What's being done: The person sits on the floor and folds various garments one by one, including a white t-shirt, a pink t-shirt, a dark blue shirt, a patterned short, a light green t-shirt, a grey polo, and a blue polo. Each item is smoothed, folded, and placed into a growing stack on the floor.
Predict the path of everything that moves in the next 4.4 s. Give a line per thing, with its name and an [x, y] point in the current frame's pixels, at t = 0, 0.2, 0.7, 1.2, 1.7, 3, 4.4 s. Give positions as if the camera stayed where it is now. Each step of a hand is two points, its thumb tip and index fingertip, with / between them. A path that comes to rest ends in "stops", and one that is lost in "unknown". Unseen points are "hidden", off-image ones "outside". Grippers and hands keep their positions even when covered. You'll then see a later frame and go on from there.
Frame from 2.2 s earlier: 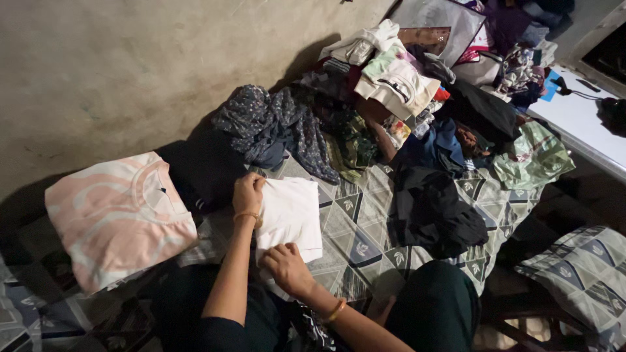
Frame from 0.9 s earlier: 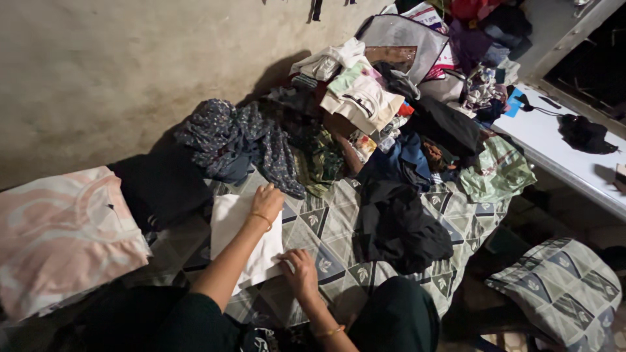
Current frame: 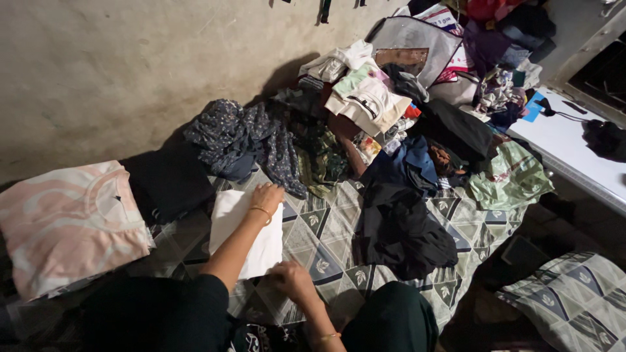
white t-shirt: [246, 235] [244, 236] [246, 232] [249, 233] [246, 238] [271, 248] [269, 253]
pink and white t-shirt: [70, 227] [70, 227] [70, 227] [70, 227] [70, 227] [70, 227] [100, 218]
left hand: [283, 198]/[280, 195] [277, 203]/[275, 200] [276, 239]/[277, 217] [237, 224]/[216, 203] [243, 230]/[226, 232] [276, 243]/[270, 248] [55, 183]/[79, 204]
right hand: [276, 282]/[272, 273] [283, 264]/[287, 260] [285, 266]/[288, 249] [227, 244]/[237, 218] [247, 234]/[268, 212] [306, 249]/[298, 248] [305, 242]/[316, 238]

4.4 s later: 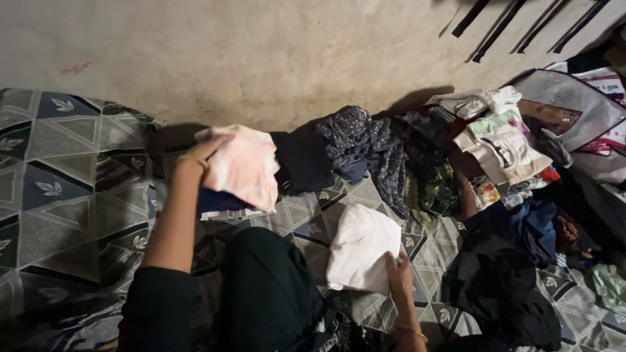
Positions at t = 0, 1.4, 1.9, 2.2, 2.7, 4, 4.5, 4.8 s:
white t-shirt: [364, 249] [361, 247] [361, 247] [361, 247] [361, 247] [337, 276] [330, 283] [338, 288]
pink and white t-shirt: [241, 166] [206, 118] [225, 121] [288, 141] [361, 109] [359, 145] stops
navy collared shirt: [217, 201] [226, 184] [316, 171] [409, 210] [452, 241] [376, 228] [357, 244] [359, 241]
left hand: [221, 128]/[224, 149] [159, 93]/[179, 91] [185, 98]/[200, 96] [260, 116]/[266, 117] [340, 115]/[350, 110] [323, 205]/[325, 221] [338, 224]/[324, 207] [356, 243]/[361, 222]
right hand: [387, 253]/[397, 253] [245, 183]/[237, 182] [339, 182]/[339, 174] [429, 217]/[428, 211] [460, 277]/[472, 257] [386, 257]/[381, 247] [384, 278]/[381, 282] [360, 245]/[372, 231]

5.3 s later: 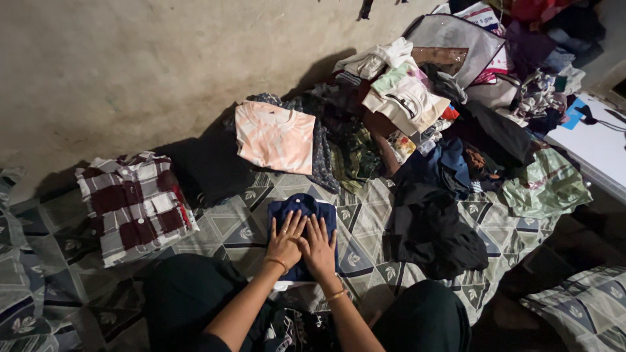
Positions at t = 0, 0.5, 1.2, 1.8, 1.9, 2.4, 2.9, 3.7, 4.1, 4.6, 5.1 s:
white t-shirt: [288, 285] [288, 281] [271, 234] [224, 193] [226, 195] [232, 181] stops
navy collared shirt: [302, 236] [301, 236] [286, 184] [213, 153] [215, 155] [213, 150] stops
blue denim jeans: [442, 167] [442, 167] [442, 167] [442, 167] [442, 167] [442, 167] [442, 167] [442, 167] [445, 160] [441, 149] [340, 168]
left hand: [303, 239]/[305, 216] [287, 229]/[273, 231] [274, 196]/[273, 178] [209, 170]/[196, 172] [211, 171]/[199, 173] [236, 160]/[223, 146] [286, 198]/[283, 185] [286, 198]/[285, 190] [282, 198]/[281, 193] [282, 203]/[277, 198] [287, 200]/[281, 184]
right hand: [300, 238]/[310, 218] [325, 241]/[336, 236] [312, 199]/[321, 190] [253, 167]/[260, 162] [257, 169]/[262, 167] [286, 204]/[286, 195] [331, 210]/[334, 201] [427, 179]/[441, 174] [425, 175]/[445, 175] [432, 156]/[445, 149] [400, 185]/[400, 171]

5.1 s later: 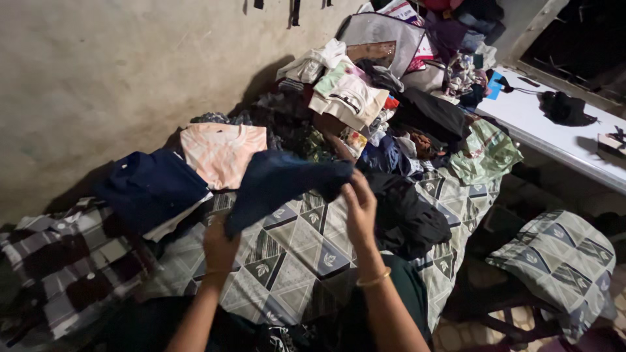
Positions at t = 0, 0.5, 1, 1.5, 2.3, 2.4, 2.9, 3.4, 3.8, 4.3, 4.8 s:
blue denim jeans: [282, 183] [286, 236] [280, 242] [279, 238] [279, 238] [279, 238] [276, 240] [306, 228] [319, 223] [314, 230] [316, 228]
left hand: [241, 225]/[231, 210] [214, 219]/[209, 211] [224, 240]/[208, 246] [238, 250]/[210, 234] [233, 253]/[208, 234] [233, 249]/[208, 233] [237, 251]/[208, 234] [302, 214]/[284, 193] [311, 237]/[302, 221] [309, 277]/[308, 275] [306, 269]/[304, 267]
right hand: [345, 187]/[343, 173] [353, 199]/[355, 195] [336, 219]/[342, 216] [334, 214]/[345, 203] [328, 220]/[341, 215] [323, 225]/[340, 217] [304, 229]/[310, 209] [332, 196]/[315, 202] [319, 215]/[329, 202] [322, 212]/[341, 203] [326, 213]/[344, 207]

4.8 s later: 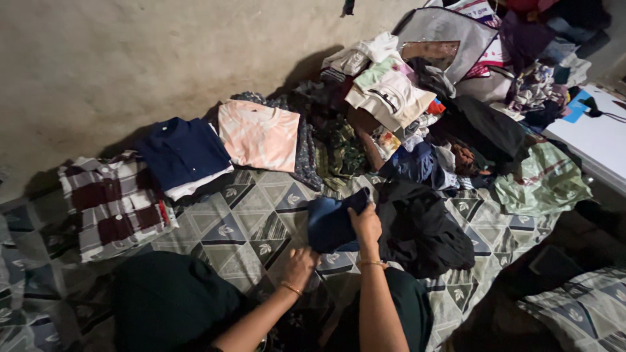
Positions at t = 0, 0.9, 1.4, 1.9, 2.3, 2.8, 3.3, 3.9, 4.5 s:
blue denim jeans: [335, 222] [338, 217] [338, 222] [339, 223] [330, 225] [331, 223] [284, 186] [253, 205] [253, 205]
left hand: [318, 260]/[316, 257] [271, 251]/[262, 253] [331, 227]/[331, 216] [327, 217]/[325, 199] [322, 205]/[312, 196] [321, 217]/[301, 211] [271, 197]/[273, 200] [274, 242]/[279, 244] [336, 185]/[339, 179]
right hand: [349, 209]/[369, 208] [353, 202]/[355, 203] [353, 213]/[368, 209] [354, 219]/[364, 216] [352, 220]/[362, 221] [349, 220]/[360, 219] [345, 210]/[350, 210] [341, 208]/[348, 207] [355, 191]/[360, 193]

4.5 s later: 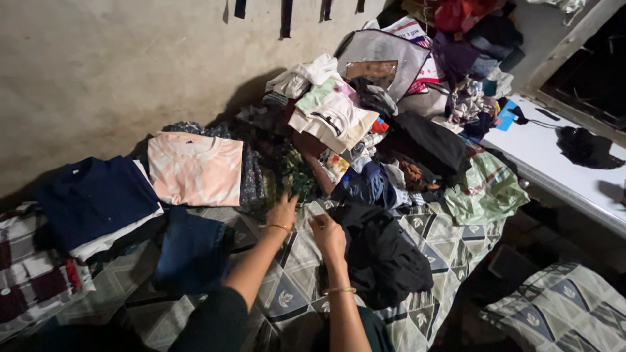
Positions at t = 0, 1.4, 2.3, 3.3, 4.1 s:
blue denim jeans: [193, 251] [183, 247] [168, 265] stops
green patterned garment: [293, 179] [295, 277] [288, 271] [256, 276] [258, 230]
left hand: [293, 212]/[295, 205] [200, 287]/[206, 270] [261, 243]/[254, 241] [209, 189]/[212, 188] [223, 278]/[220, 281]
right hand: [310, 219]/[316, 220] [299, 240]/[310, 236] [286, 241]/[288, 237] [335, 200]/[328, 200] [335, 269]/[324, 261]

